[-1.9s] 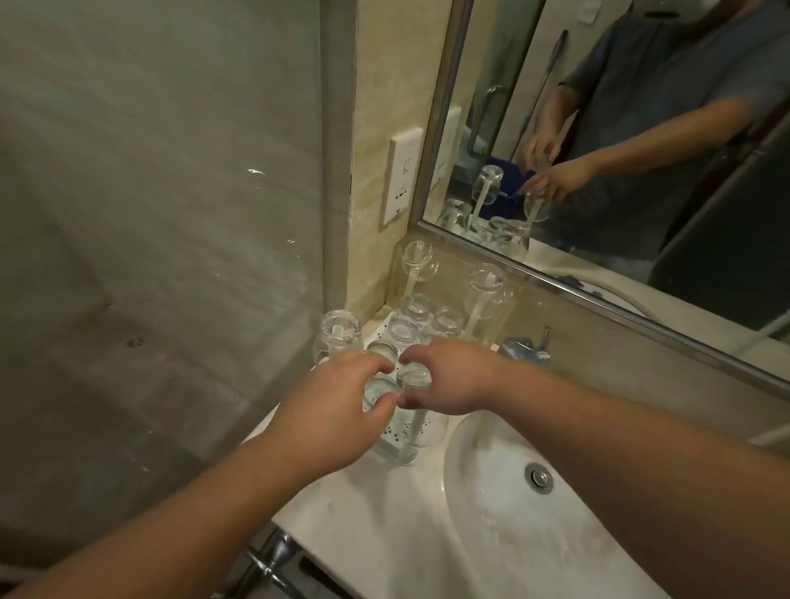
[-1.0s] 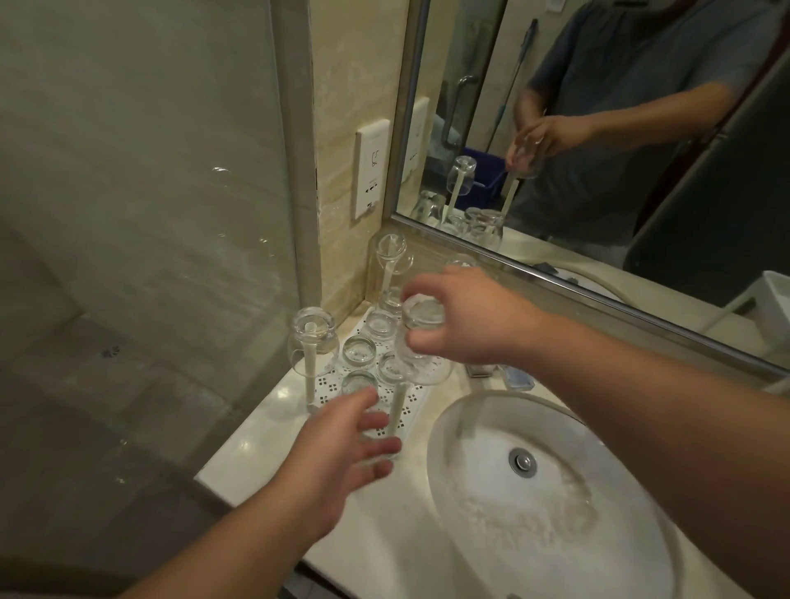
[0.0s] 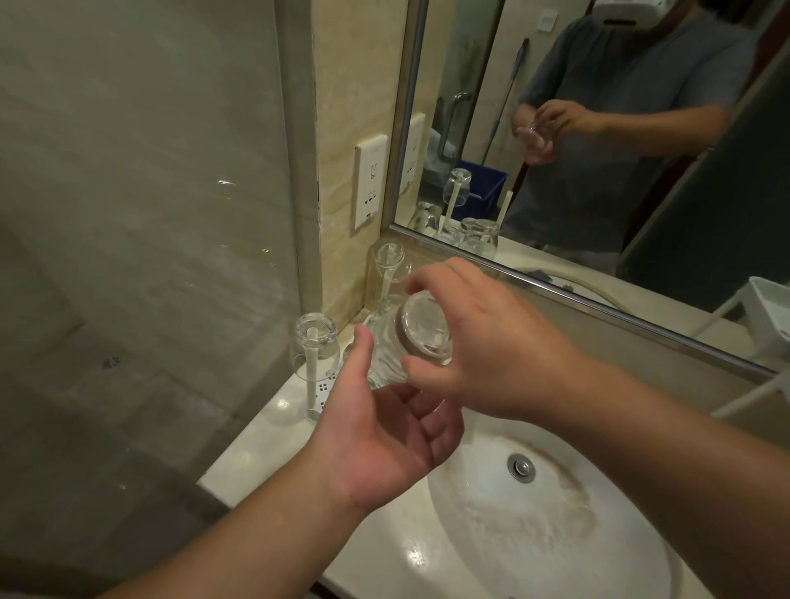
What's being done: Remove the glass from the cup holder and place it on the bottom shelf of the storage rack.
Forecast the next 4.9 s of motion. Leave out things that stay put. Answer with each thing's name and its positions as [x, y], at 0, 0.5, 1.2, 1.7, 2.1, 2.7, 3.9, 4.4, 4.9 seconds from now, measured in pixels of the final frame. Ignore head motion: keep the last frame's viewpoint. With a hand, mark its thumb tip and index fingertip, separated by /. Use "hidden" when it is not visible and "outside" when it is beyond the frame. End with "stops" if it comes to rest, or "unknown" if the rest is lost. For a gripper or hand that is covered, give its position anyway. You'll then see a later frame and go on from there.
clear drinking glass: [410, 338] [419, 305] [451, 307] [542, 357] [675, 433] outside [738, 503] [726, 484] [724, 480]
left hand: [371, 317]/[450, 361] [400, 279]/[423, 294] [483, 349]/[444, 263] [586, 402]/[547, 315] [731, 495]/[692, 395] outside [773, 579]/[737, 534] [758, 558]/[724, 517] [745, 549]/[712, 512]
right hand: [402, 359]/[402, 292] [415, 351]/[444, 285] [430, 360]/[476, 279] [524, 401]/[568, 335] [659, 473]/[705, 421] outside [726, 515]/[759, 496] [714, 495]/[751, 477] [711, 484]/[729, 494]

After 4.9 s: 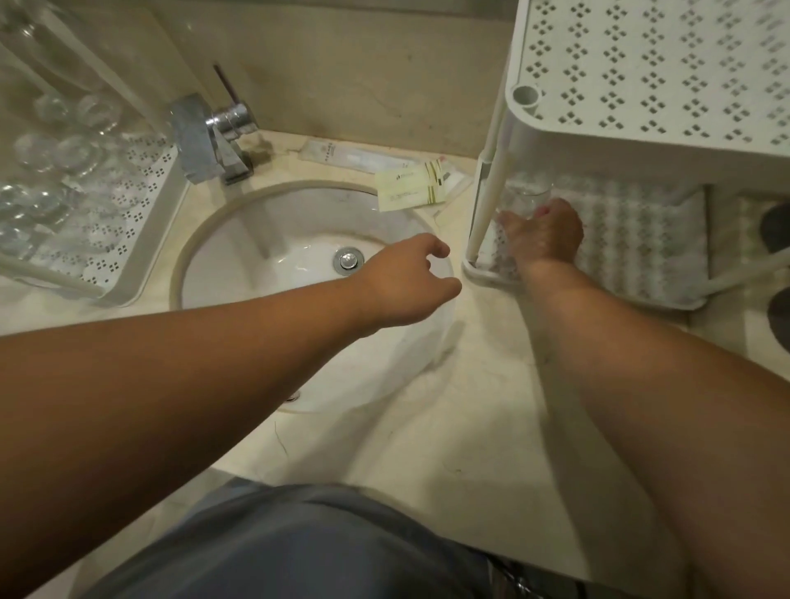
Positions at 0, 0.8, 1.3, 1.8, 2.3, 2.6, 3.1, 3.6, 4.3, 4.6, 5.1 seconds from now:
clear drinking glass: [527, 198] [515, 203] [505, 176] stops
left hand: [455, 275]/[447, 243] [447, 275]/[439, 249] [429, 276]/[422, 251] [401, 268]/[399, 241] [226, 239]/[232, 205] outside outside outside outside outside outside
right hand: [499, 208]/[528, 213] [507, 228]/[512, 192] [518, 227]/[505, 196] [507, 259]/[492, 229] [315, 240]/[290, 213] [125, 181]/[74, 147] outside outside outside outside outside

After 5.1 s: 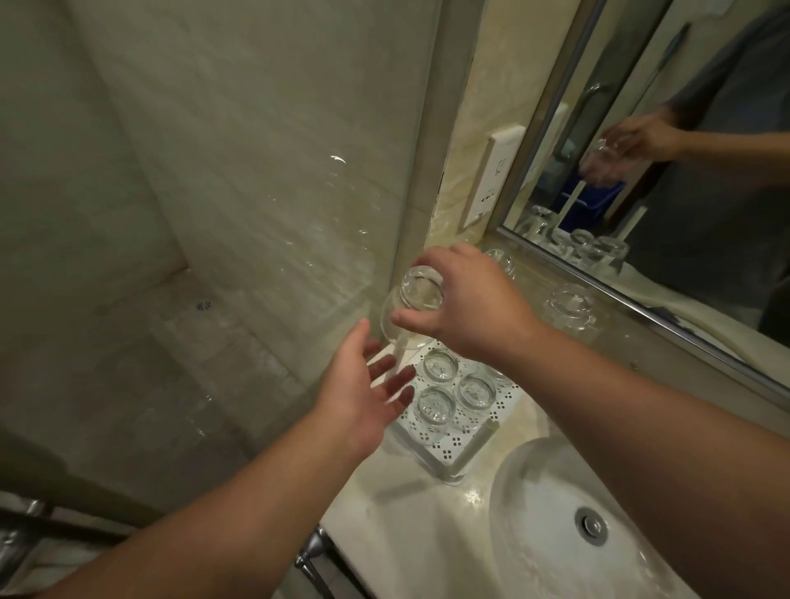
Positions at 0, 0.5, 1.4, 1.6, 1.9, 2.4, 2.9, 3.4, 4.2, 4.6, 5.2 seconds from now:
clear drinking glass: [413, 303] [398, 321] [452, 307] [456, 313] [487, 328] [588, 391] [765, 504] outside outside outside outside
left hand: [371, 319]/[390, 342] [363, 297]/[437, 325] [443, 269]/[472, 284] [503, 309]/[449, 262] [544, 357]/[497, 280] [686, 455]/[627, 343] outside outside outside outside outside
right hand: [386, 314]/[408, 264] [370, 346]/[388, 273] [429, 354]/[480, 297] [442, 370]/[498, 315] [477, 388]/[538, 319] [575, 468]/[658, 370] outside outside outside outside outside

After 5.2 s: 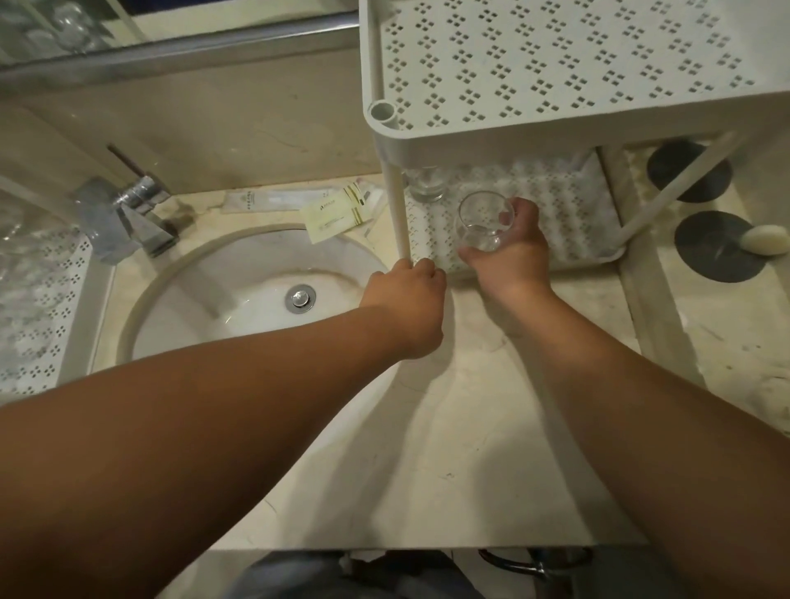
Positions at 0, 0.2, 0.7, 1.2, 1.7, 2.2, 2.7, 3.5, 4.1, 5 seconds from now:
clear drinking glass: [483, 222] [483, 223] [483, 209] [488, 192] [483, 191] [476, 180] stops
left hand: [424, 314]/[435, 272] [420, 315]/[436, 274] [421, 309]/[435, 275] [421, 314]/[433, 278] [427, 318]/[433, 281] [428, 325]/[435, 280] [429, 325]/[438, 276] [181, 310]/[189, 260] outside outside
right hand: [457, 243]/[506, 201] [461, 247]/[507, 205] [462, 236]/[503, 187] [468, 210]/[527, 170] [471, 210]/[487, 194] [446, 217]/[471, 182] [456, 240]/[463, 211] [242, 288]/[226, 248] outside outside

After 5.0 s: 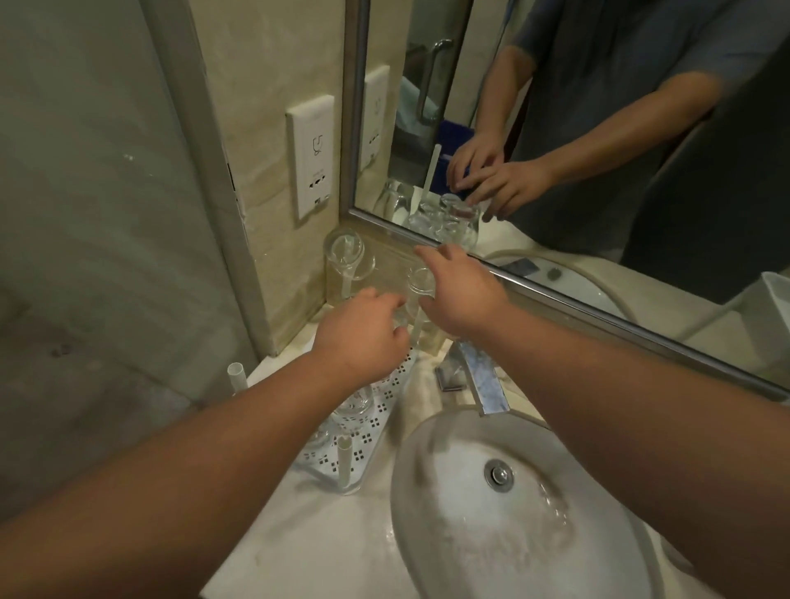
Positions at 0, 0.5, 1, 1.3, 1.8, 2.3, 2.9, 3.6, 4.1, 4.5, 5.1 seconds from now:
clear drinking glass: [423, 291] [420, 291] [438, 264] [436, 269] [416, 315] [432, 303] [473, 334] [643, 489] outside outside outside
left hand: [402, 319]/[402, 289] [394, 316]/[393, 282] [385, 302]/[392, 292] [403, 297]/[442, 335] [377, 280]/[462, 350] [418, 260]/[436, 297] [516, 362]/[468, 285] [716, 546]/[659, 455] outside outside outside
right hand: [421, 293]/[418, 240] [414, 293]/[418, 251] [426, 268]/[435, 216] [422, 276]/[442, 212] [410, 345]/[434, 269] [419, 362]/[459, 278] [449, 381]/[517, 294] [630, 538]/[701, 478] outside outside outside

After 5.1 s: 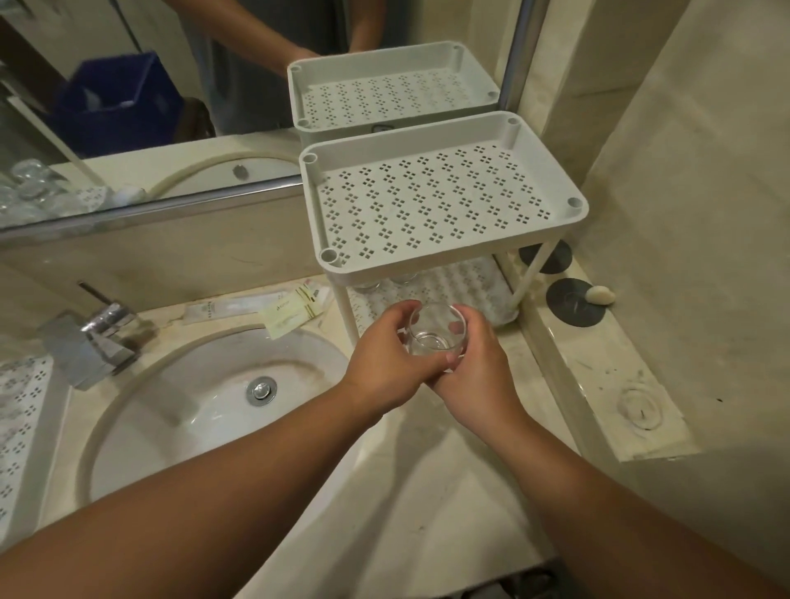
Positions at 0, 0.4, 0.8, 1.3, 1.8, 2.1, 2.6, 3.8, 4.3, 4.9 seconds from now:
clear drinking glass: [433, 333] [439, 329] [443, 295] [446, 296] [443, 297] [448, 290] [454, 278] [438, 271] stops
left hand: [456, 359]/[421, 301] [436, 309]/[412, 300] [406, 371]/[399, 332] [393, 375]/[393, 339] [382, 379]/[392, 342] [386, 383]/[392, 343] [387, 383]/[393, 343] [385, 377]/[394, 342] [391, 379]/[387, 354] [249, 394]/[237, 347]
right hand: [421, 367]/[451, 305] [414, 353]/[454, 304] [422, 316]/[457, 275] [430, 316]/[458, 279] [431, 320]/[458, 281] [437, 310]/[463, 272] [438, 282]/[466, 265] [427, 287]/[435, 270] [416, 309]/[425, 282] [296, 372]/[305, 337]

